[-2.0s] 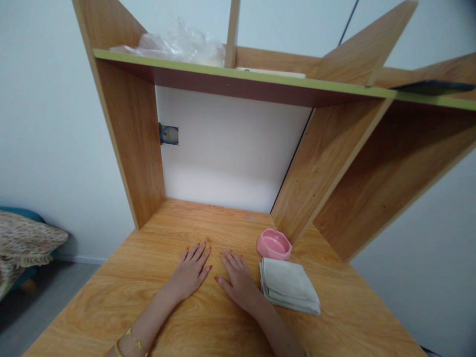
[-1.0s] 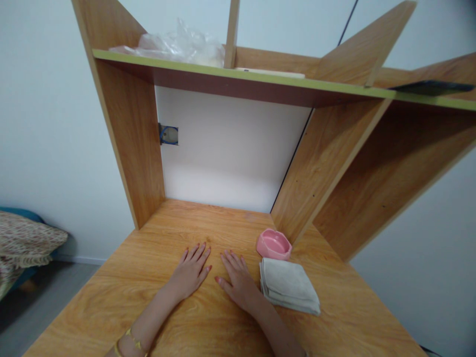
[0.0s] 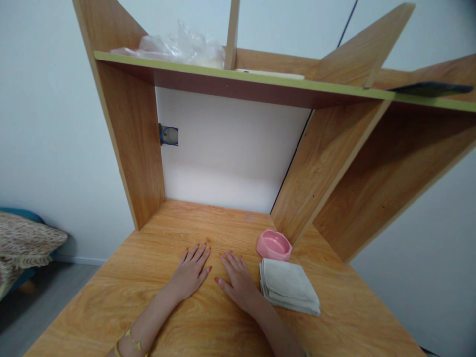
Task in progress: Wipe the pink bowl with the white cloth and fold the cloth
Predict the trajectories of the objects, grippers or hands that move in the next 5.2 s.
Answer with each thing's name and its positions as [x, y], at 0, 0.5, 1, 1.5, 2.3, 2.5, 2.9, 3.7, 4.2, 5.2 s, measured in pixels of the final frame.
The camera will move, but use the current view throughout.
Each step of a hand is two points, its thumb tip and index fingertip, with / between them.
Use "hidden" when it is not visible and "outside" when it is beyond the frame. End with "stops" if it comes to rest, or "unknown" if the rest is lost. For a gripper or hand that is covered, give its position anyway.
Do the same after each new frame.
pink faceted bowl: [274, 245] [274, 245] [274, 245] [274, 245] [274, 245] [274, 245] [272, 245] [270, 241] [222, 258] [173, 230]

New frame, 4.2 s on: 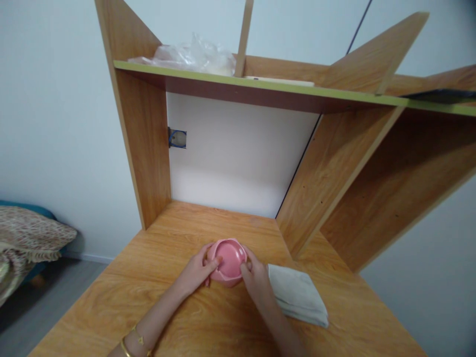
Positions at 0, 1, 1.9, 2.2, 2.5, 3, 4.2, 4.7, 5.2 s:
pink faceted bowl: [228, 262] [179, 231] stops
white cloth: [296, 291] [296, 291] [296, 291] [293, 291] [273, 284] [228, 274] [167, 260] [160, 261] [160, 261]
white cloth: [299, 314] [299, 314] [299, 314] [293, 312] [273, 304] [226, 294] [161, 279] [155, 280] [155, 280]
left hand: [220, 258]/[218, 248] [175, 236]/[174, 238] [170, 227]/[161, 222] [201, 247]/[202, 247] [206, 253]/[207, 258] [212, 263]/[204, 274] [158, 240]/[143, 233] [223, 269]/[225, 254] [221, 272]/[220, 255]
right hand: [245, 265]/[238, 246] [230, 268]/[232, 251] [283, 256]/[279, 248] [313, 285]/[314, 286] [291, 281]/[286, 276] [249, 269]/[250, 255] [247, 268]/[245, 256] [238, 274]/[235, 257] unknown

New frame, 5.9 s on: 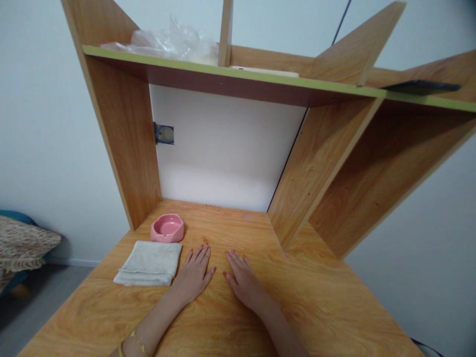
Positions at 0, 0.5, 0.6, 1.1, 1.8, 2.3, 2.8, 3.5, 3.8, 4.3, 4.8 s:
white cloth: [150, 262] [150, 262] [150, 262] [150, 262] [150, 262] [150, 262] [150, 262] [150, 262] [150, 262] [145, 261] [166, 263]
white cloth: [144, 281] [144, 281] [144, 281] [144, 281] [144, 281] [144, 281] [144, 281] [144, 281] [144, 281] [138, 281] [154, 282]
left hand: [213, 269]/[211, 252] [213, 270]/[211, 252] [213, 270]/[211, 252] [213, 269]/[212, 252] [214, 269]/[213, 251] [213, 269]/[213, 251] [213, 269]/[212, 252] [213, 270]/[212, 252] [211, 268]/[213, 252] [180, 258]/[183, 247] [195, 263]/[203, 246]

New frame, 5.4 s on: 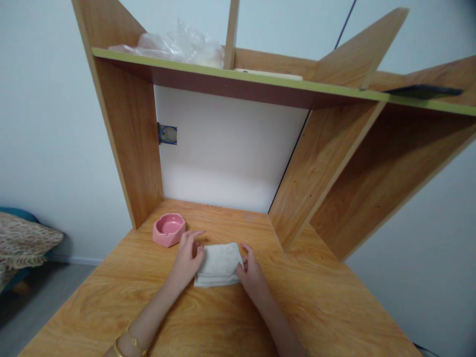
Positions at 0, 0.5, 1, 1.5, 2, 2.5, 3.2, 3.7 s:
pink faceted bowl: [169, 229] [169, 229] [170, 230] [202, 238] [218, 255] [220, 258] [231, 256] hidden
white cloth: [219, 262] [241, 250] [244, 247] [247, 239] [235, 241] [237, 255] [245, 268] [241, 265]
white cloth: [218, 281] [236, 262] stops
right hand: [240, 266]/[241, 246] [240, 261]/[241, 250] [250, 252]/[246, 252] [256, 250]/[252, 247] [243, 257]/[238, 250] [239, 257]/[245, 243] [244, 255]/[247, 241] [246, 259]/[254, 238]

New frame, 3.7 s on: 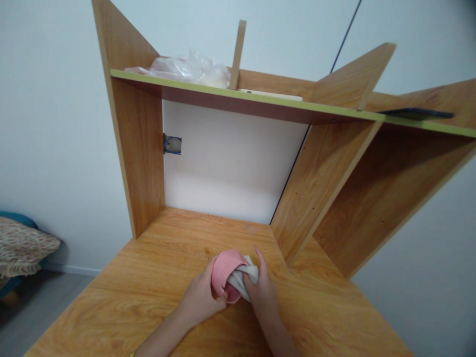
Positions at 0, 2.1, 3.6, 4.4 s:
pink faceted bowl: hidden [228, 272] [231, 284] [227, 273]
white cloth: [242, 280] [241, 288] [245, 289] [241, 290]

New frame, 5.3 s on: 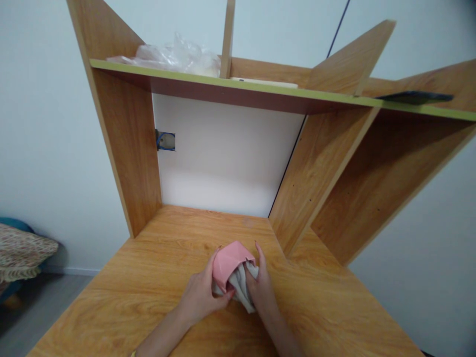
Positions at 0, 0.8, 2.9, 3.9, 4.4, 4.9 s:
pink faceted bowl: [231, 264] [231, 262] [232, 262] [232, 263] [226, 273] [231, 262]
left hand: [230, 292]/[217, 248] [225, 280]/[209, 242] [232, 292]/[218, 248] [230, 288]/[220, 247] [224, 290]/[224, 255] [231, 290]/[218, 247]

